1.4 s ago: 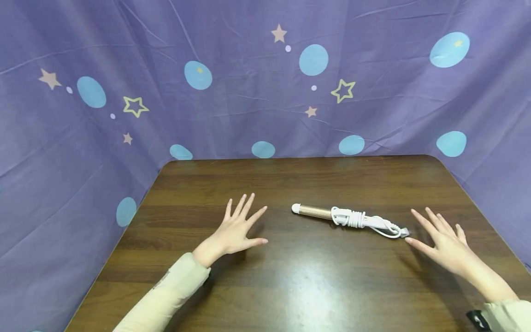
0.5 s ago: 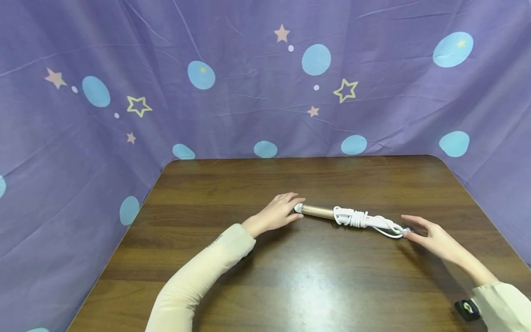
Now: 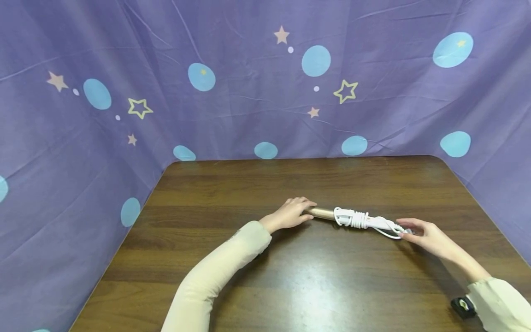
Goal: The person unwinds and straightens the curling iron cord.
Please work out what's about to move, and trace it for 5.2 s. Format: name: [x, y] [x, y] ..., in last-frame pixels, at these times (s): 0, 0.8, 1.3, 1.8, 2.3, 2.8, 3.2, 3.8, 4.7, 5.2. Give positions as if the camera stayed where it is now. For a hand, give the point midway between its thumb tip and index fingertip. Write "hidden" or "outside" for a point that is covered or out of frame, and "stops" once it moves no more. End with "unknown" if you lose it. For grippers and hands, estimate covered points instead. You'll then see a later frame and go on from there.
white and gold curling iron with cord: [345, 218] [345, 216] [335, 214] [318, 215] [302, 218] [297, 218] [299, 217] [301, 222] stops
left hand: [309, 211] [314, 213] [304, 212] [284, 214] [267, 221] [262, 226] [264, 225] [266, 229] stops
right hand: [393, 228] [392, 228] [386, 222] [371, 219] [357, 219] [351, 214] [351, 214] [350, 217] [341, 221] [341, 224]

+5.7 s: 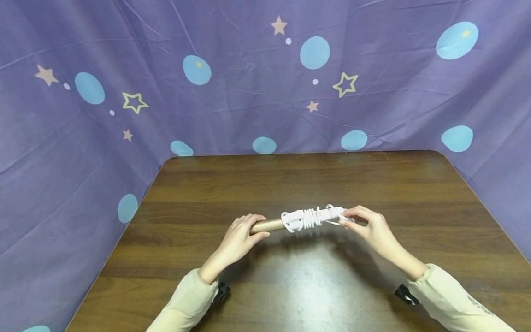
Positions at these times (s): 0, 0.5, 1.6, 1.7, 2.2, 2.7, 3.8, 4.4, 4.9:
white and gold curling iron with cord: [297, 219] [295, 222] [283, 212] [281, 211] [273, 206] [268, 207] [266, 216] [260, 206] [258, 203]
left hand: [262, 228] [260, 229] [248, 221] [247, 220] [240, 216] [236, 217] [233, 222] [228, 216] [226, 214]
right hand: [336, 221] [340, 213] [347, 220] [347, 221] [350, 227] [358, 220] [366, 193] [367, 215] [369, 234]

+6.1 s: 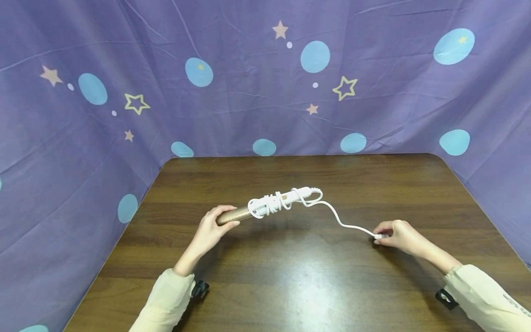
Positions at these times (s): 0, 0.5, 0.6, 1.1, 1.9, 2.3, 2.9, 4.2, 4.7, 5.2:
right hand: [368, 239] [364, 235] [362, 233] [345, 219] [319, 213] [312, 215] [306, 220] [326, 199] [324, 211] [324, 223]

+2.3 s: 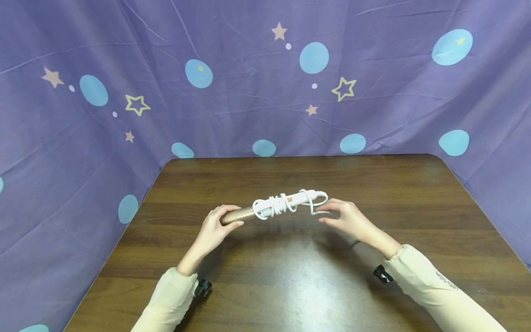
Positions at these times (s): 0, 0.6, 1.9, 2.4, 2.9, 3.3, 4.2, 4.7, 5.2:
white and gold curling iron with cord: [267, 207] [268, 208] [265, 213] [260, 207] [257, 205] [256, 205] [262, 214] [257, 213] [251, 206]
left hand: [235, 217] [236, 217] [234, 220] [229, 217] [227, 215] [227, 215] [230, 221] [227, 221] [221, 217]
right hand: [312, 215] [307, 219] [327, 199] [324, 211] [325, 223] [328, 221] [338, 195] [342, 196] [346, 212]

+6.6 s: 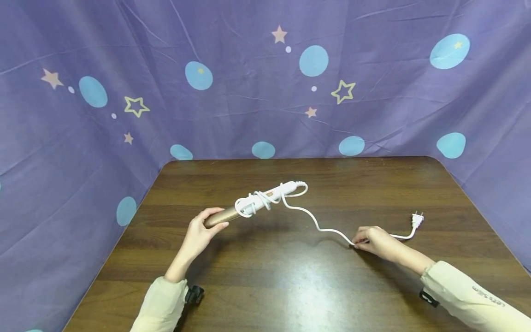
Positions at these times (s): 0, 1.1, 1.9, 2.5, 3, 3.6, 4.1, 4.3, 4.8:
white and gold curling iron with cord: [248, 205] [252, 208] [256, 209] [256, 212] [257, 215] [256, 219] [253, 218] [252, 216] [248, 210]
right hand: [348, 246] [319, 225] [298, 222] [300, 220] [310, 205] [317, 198] [315, 207] [315, 211] [314, 223]

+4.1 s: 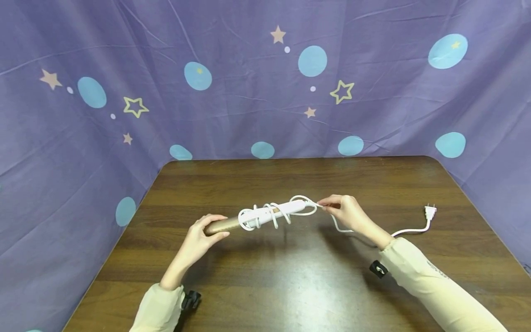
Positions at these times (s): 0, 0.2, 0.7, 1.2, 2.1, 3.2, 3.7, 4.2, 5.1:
white and gold curling iron with cord: [253, 218] [252, 216] [247, 210] [245, 208] [252, 217] [248, 214] [243, 212] [239, 210] [239, 209]
left hand: [222, 227] [221, 226] [217, 221] [215, 220] [222, 226] [217, 224] [214, 222] stops
right hand: [314, 206] [314, 211] [314, 222] [317, 225] [325, 199] [331, 205] [330, 215] [329, 226] [336, 243]

